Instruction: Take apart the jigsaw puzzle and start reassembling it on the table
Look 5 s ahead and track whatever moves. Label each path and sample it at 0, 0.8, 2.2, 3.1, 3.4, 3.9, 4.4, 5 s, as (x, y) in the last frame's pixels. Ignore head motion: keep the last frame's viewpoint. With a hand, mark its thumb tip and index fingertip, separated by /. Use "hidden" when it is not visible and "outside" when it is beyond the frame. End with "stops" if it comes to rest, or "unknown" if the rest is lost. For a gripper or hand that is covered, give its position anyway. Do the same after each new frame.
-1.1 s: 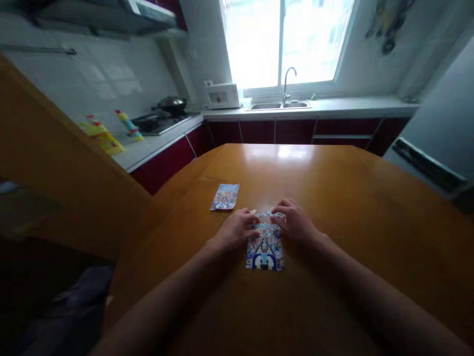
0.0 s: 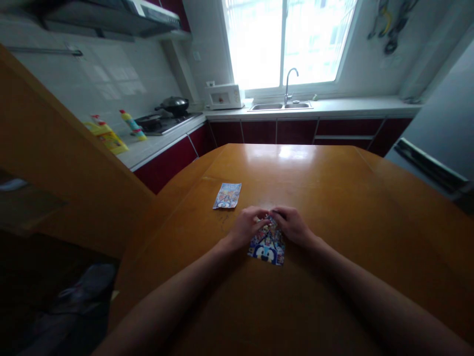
colorful cartoon jigsaw puzzle: (267, 242) (268, 243) (270, 241) (269, 266) stops
left hand: (270, 221)/(270, 215) (268, 214)/(268, 214) (264, 231)/(263, 224) (254, 245)/(256, 248) (248, 246)/(253, 245) (263, 251)/(267, 250) (248, 241)/(250, 238) (244, 238)/(249, 235)
right hand: (271, 213)/(270, 221) (268, 217)/(266, 213) (280, 220)/(275, 218) (281, 245)/(276, 248) (284, 246)/(281, 248) (269, 248)/(265, 245) (286, 234)/(287, 238) (292, 231)/(288, 232)

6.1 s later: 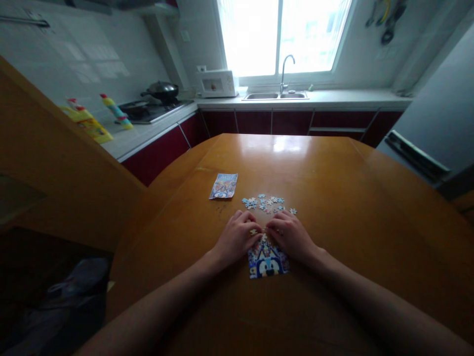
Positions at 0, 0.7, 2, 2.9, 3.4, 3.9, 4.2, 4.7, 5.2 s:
colorful cartoon jigsaw puzzle: (267, 257) (265, 257) (262, 267) (260, 270) (265, 266) stops
left hand: (261, 235)/(262, 234) (257, 242)/(263, 240) (257, 257)/(259, 262) (259, 252)/(260, 248) (244, 242)/(242, 243) (243, 210)/(248, 209) (238, 207)/(240, 210) (249, 208)/(248, 208) (246, 211)/(252, 209)
right hand: (269, 229)/(268, 233) (283, 261)/(272, 252) (268, 260)/(265, 251) (260, 251)/(263, 254) (259, 241)/(257, 244) (261, 213)/(259, 216) (257, 214)/(254, 220) (255, 197)/(252, 200) (261, 192)/(256, 196)

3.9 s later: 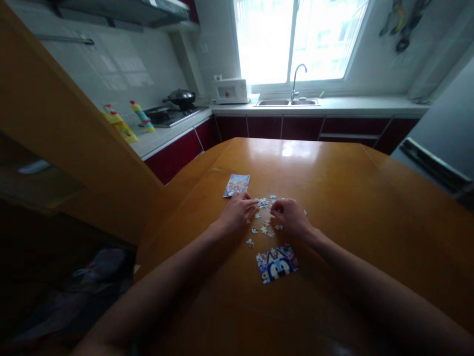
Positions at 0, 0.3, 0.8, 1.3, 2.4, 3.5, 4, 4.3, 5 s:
left hand: (255, 209)/(260, 208) (250, 206)/(251, 209) (260, 207)/(259, 207) (258, 209)/(263, 208) (270, 197)/(274, 196) (273, 205)/(275, 207) (266, 267)/(267, 257) (264, 268)/(265, 262) (266, 257)/(267, 260)
right hand: (272, 212)/(270, 215) (268, 213)/(265, 219) (266, 198)/(263, 201) (271, 193)/(267, 196) (284, 200)/(282, 200) (288, 221)/(290, 222) (295, 231)/(292, 232) (291, 264)/(287, 256) (306, 261)/(302, 265)

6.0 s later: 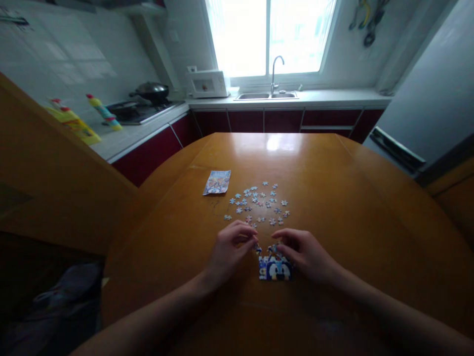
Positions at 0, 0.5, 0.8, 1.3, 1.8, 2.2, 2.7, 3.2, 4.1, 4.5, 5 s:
colorful cartoon jigsaw puzzle: (274, 267) (268, 266) (271, 267) (273, 267) (275, 268) (275, 268) (275, 268) (275, 268) (277, 268) (276, 275) (268, 284)
left hand: (256, 239)/(256, 238) (261, 238)/(255, 239) (261, 237)/(257, 232) (258, 238)/(263, 233) (262, 236)/(265, 235) (267, 235)/(265, 238) (275, 235)/(274, 229) (278, 235)/(280, 237) (264, 268)/(268, 257) (263, 272)/(265, 267) (260, 262)/(264, 268)
right hand: (277, 249)/(272, 243) (266, 257)/(266, 261) (267, 256)/(268, 262) (269, 254)/(271, 258) (274, 244)/(273, 248) (282, 234)/(275, 232) (281, 231)/(281, 230) (290, 229)/(284, 230) (294, 241)/(289, 244) (308, 269)/(303, 267) (298, 247)/(290, 252)

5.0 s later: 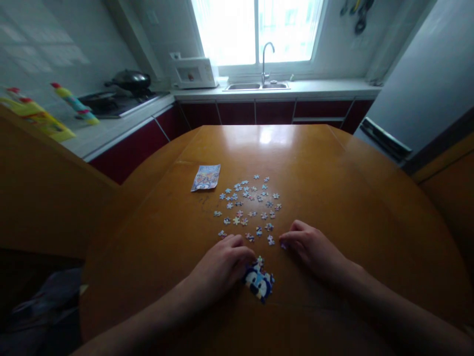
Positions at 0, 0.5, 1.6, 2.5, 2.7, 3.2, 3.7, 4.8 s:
colorful cartoon jigsaw puzzle: (258, 280) (257, 280) (257, 278) (255, 279) (255, 279) (254, 285) (249, 277) (257, 265)
left hand: (250, 258)/(255, 265) (248, 263)/(253, 261) (247, 276)/(250, 269) (245, 269)/(247, 265) (240, 274)/(248, 265) (244, 272)/(246, 273) (230, 263)/(231, 268) (249, 269)/(252, 277)
right hand: (288, 241)/(281, 246) (291, 229)/(284, 231) (269, 270)/(267, 279) (280, 281)/(282, 286) (273, 280)/(270, 279) (278, 280)/(278, 287) (294, 254)/(292, 263) (269, 278)/(265, 286)

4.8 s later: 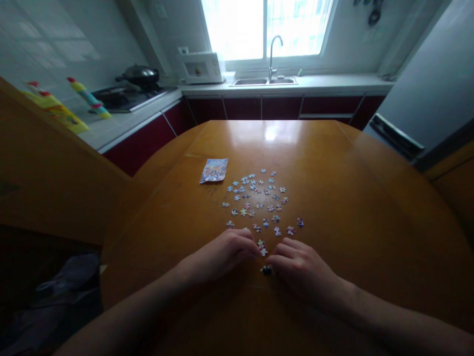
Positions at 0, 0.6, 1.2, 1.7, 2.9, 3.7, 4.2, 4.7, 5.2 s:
colorful cartoon jigsaw puzzle: (264, 252) (266, 242) (264, 219) (263, 220) (255, 220) (277, 222) (292, 222) (287, 225) (270, 231)
left hand: (256, 255)/(259, 263) (263, 261)/(269, 257) (271, 262)/(272, 268) (263, 242)/(263, 245) (253, 211)/(244, 189) (282, 205)/(288, 194) (274, 157)/(283, 161) (278, 171)/(282, 166) (272, 205)/(281, 194)
right hand: (275, 266)/(271, 273) (301, 246)/(298, 253) (283, 268)/(284, 266) (301, 227)/(299, 231) (259, 209)/(250, 193) (276, 287)/(256, 251) (323, 239)/(306, 230) (305, 195)/(297, 189) (279, 206)/(274, 193)

